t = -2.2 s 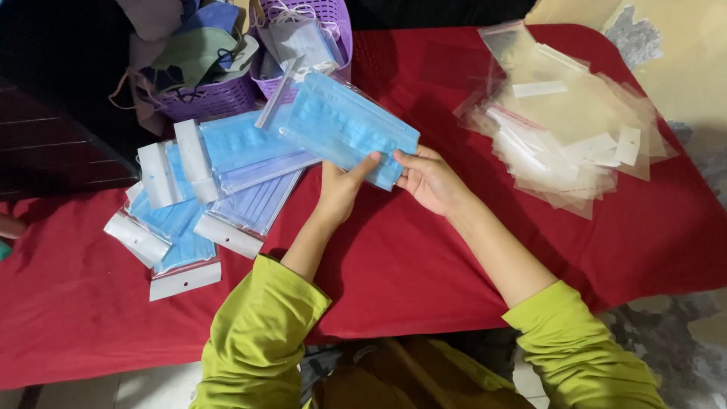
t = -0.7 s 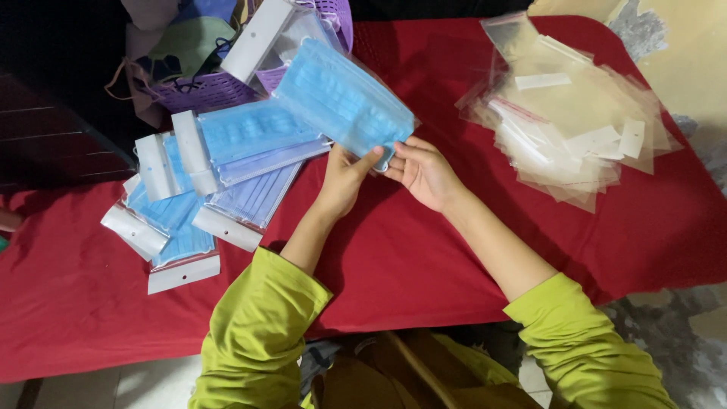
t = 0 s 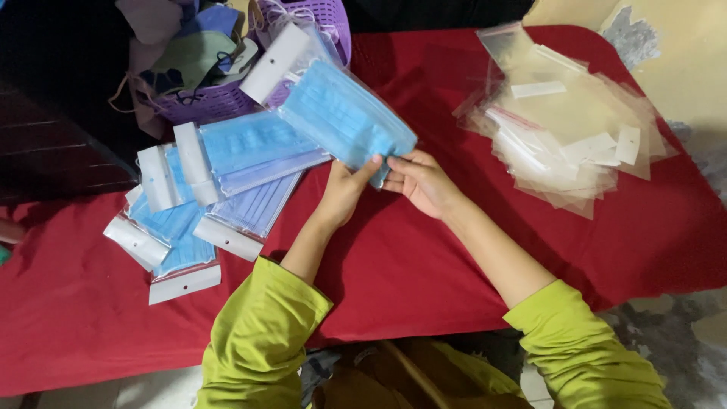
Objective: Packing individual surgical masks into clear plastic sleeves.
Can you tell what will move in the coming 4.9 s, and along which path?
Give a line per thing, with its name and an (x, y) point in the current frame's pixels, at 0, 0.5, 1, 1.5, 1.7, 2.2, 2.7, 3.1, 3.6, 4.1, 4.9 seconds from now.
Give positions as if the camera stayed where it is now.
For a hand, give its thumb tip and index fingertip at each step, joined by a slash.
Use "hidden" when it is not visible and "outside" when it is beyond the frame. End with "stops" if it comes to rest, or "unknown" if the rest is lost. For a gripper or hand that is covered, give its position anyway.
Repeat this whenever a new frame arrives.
blue mask in clear sleeve with white header: (337, 109) (334, 113) (327, 123) (271, 158) stops
blue surgical mask: hidden hidden hidden hidden hidden hidden hidden hidden (444, 23) (425, 167) (416, 178)
clear plastic sleeve with white header: hidden hidden hidden hidden hidden hidden hidden hidden hidden (549, 152) (386, 143)
left hand: (383, 153)/(382, 147) (369, 149)/(361, 124) (373, 152)/(357, 135) (335, 133)/(358, 141) (354, 134)/(365, 135) (286, 68)/(285, 59) (283, 65)/(280, 62) (284, 67)/(276, 55) (401, 67)/(418, 64) (418, 220)/(411, 185) (380, 151)/(382, 146)
right hand: (386, 157)/(385, 159) (390, 152)/(379, 155) (396, 154)/(386, 140) (394, 155)/(389, 148) (399, 162)/(409, 132) (412, 152)/(425, 131) (409, 151)/(423, 132) (410, 150)/(426, 128) (444, 133)/(450, 126) (523, 135)/(533, 124) (382, 165)/(375, 141)

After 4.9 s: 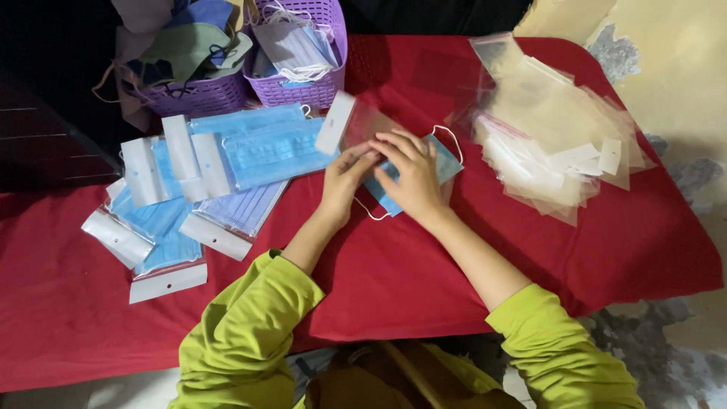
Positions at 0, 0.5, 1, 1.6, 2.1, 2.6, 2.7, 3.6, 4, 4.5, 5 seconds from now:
blue surgical mask: (426, 170) (426, 170) (426, 170) (426, 170) (426, 170) (412, 177) (414, 175) (428, 179) (411, 178) (405, 188) (410, 180)
clear plastic sleeve with white header: (381, 148) (388, 172) (385, 172) (372, 128) (364, 129) (346, 121) (347, 120) (333, 115) (340, 115) (339, 112) (334, 121)
left hand: (374, 155)/(377, 151) (366, 153)/(371, 153) (375, 169)/(361, 145) (348, 144)/(318, 112) (368, 154)/(359, 133) (346, 138)/(336, 128) (347, 138)/(337, 129) (341, 130)/(331, 124) (348, 132)/(338, 121) (350, 133)/(346, 117) (343, 127)/(343, 121)
right hand: (376, 169)/(370, 145) (270, 399)/(264, 394) outside (402, 163)/(399, 146) (390, 155)/(391, 140) (438, 176)/(459, 170) (440, 177)/(458, 172) (423, 128)/(422, 126) (410, 126)/(410, 133) (393, 134)/(389, 139) (410, 121)/(401, 126)

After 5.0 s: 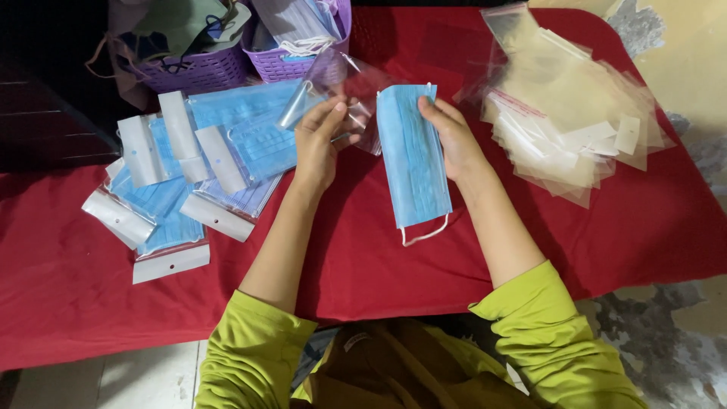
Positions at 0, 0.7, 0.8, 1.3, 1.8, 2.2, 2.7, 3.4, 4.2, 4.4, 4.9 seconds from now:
blue surgical mask: (412, 156) (406, 152) (406, 152) (401, 151) (391, 156) (387, 175) (374, 144) (337, 104) (332, 100) (336, 101) (344, 99)
clear plastic sleeve with white header: (335, 97) (334, 94) (334, 94) (343, 97) (350, 102) (348, 107) (333, 105) (306, 90) (298, 87) (301, 87) (319, 86)
left hand: (344, 103)/(344, 97) (344, 103)/(344, 94) (344, 103)/(343, 93) (346, 104)/(345, 91) (354, 110)/(348, 84) (357, 114)/(360, 88) (331, 105)/(326, 78) (319, 100)/(312, 97) (311, 99)/(309, 117) (316, 99)/(312, 112) (351, 108)/(347, 112)
right hand: (414, 97)/(405, 102) (416, 102)/(425, 127) (416, 101)/(424, 127) (411, 103)/(401, 106) (394, 110)/(382, 119) (380, 123)/(372, 135) (385, 139)/(381, 143) (399, 114)/(403, 111) (386, 126)/(380, 125) (377, 131)/(375, 124) (383, 122)/(391, 119)

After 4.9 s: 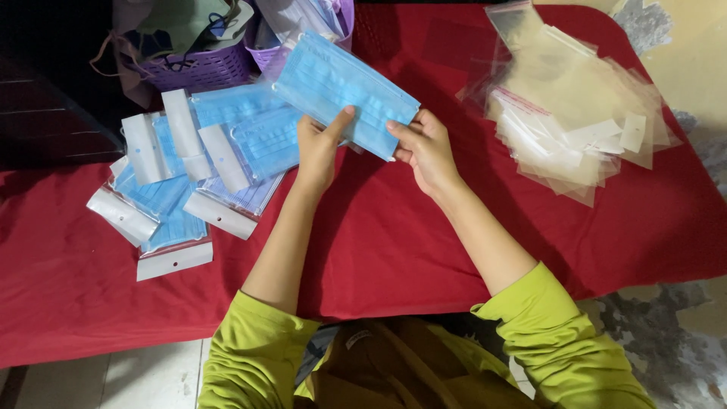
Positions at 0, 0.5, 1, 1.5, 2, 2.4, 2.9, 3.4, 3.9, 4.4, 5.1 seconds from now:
blue surgical mask: (346, 97) (351, 93) (352, 93) (343, 100) (346, 94) (335, 87) (270, 95) (253, 119) stops
clear plastic sleeve with white header: (321, 84) (327, 77) (337, 83) (338, 96) (337, 87) (326, 81) (260, 93) (245, 120) stops
left hand: (353, 106)/(349, 110) (366, 114)/(349, 140) (389, 125)/(383, 136) (352, 98)/(347, 91) (391, 121)/(377, 101) (381, 122)/(367, 101) (324, 96)/(317, 99) (321, 101)/(321, 96) (324, 53)/(322, 38) (315, 21)/(289, 39) outside
right hand: (385, 120)/(393, 117) (382, 121)/(391, 121) (390, 117)/(387, 109) (386, 123)/(380, 110) (395, 124)/(389, 102) (392, 121)/(380, 110) (398, 121)/(389, 106) (368, 147)/(363, 133) (361, 153)/(351, 142) (381, 135)/(373, 132) (399, 117)/(390, 112)

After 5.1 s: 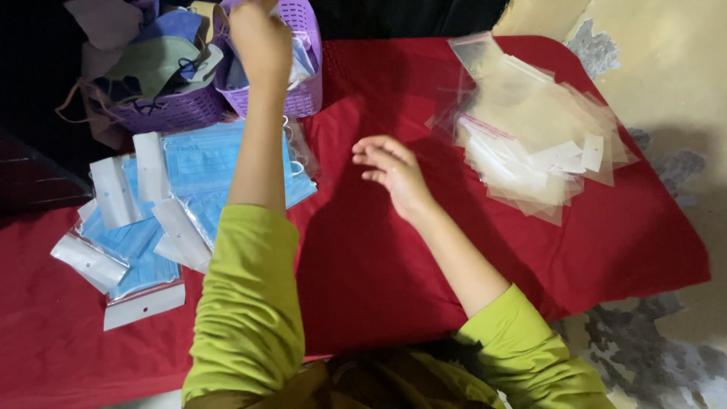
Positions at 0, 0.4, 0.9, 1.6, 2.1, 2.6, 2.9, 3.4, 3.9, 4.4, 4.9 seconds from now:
lavender surgical mask: (284, 51) (348, 147) (347, 178) (342, 183) stops
clear plastic sleeve with white header: hidden hidden (508, 158) (395, 120) (338, 156) (334, 154) (338, 156) (336, 154) (333, 161) (282, 137) (284, 129)
left hand: (273, 34)/(285, 30) (356, 161)/(356, 164) (384, 195)/(383, 185) (327, 143)/(342, 142) (323, 146)/(303, 124) (324, 142)/(313, 140) (332, 148)/(318, 135) (327, 144)/(312, 136) (326, 147)/(323, 123) (299, 137)/(239, 110) (319, 152)/(243, 116)
right hand: (368, 148)/(360, 144) (464, 112)/(461, 102) (496, 140)/(499, 138) (383, 147)/(380, 144) (358, 161)/(364, 154) (355, 165)/(354, 151) (370, 147)/(368, 140) (355, 164)/(362, 145) (359, 163)/(358, 163) (363, 160)/(383, 130) (361, 162)/(376, 127)

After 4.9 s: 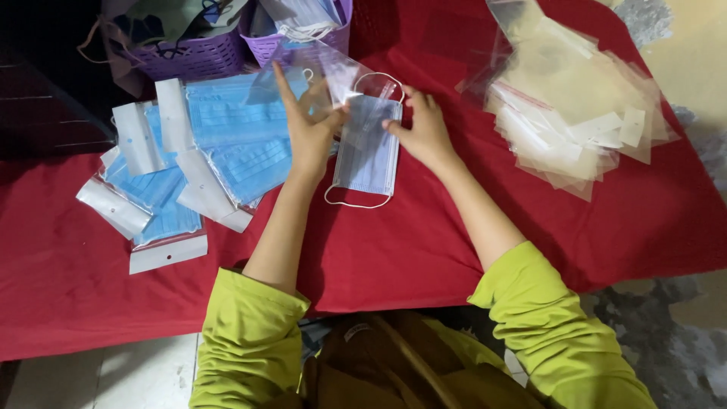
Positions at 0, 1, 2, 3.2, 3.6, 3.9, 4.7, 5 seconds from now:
lavender surgical mask: (368, 144) (380, 123) (387, 147) (383, 154) (379, 163) (378, 165) (379, 168) (378, 153)
clear plastic sleeve with white header: (312, 82) (294, 80) (299, 77) (319, 74) (334, 76) (339, 77) (344, 82) (349, 82)
left hand: (346, 108)/(271, 65) (325, 88)/(246, 63) (335, 90)/(263, 56) (344, 95)/(287, 49) (352, 103)/(303, 49) (355, 104)/(314, 51) (368, 113)/(350, 67) (360, 106)/(336, 60)
right hand: (386, 125)/(404, 88) (399, 103)/(398, 86) (386, 126)/(384, 108) (381, 125)/(369, 122) (378, 123)/(362, 135) (377, 125)/(361, 136) (376, 128)/(362, 140) (368, 125)/(370, 143)

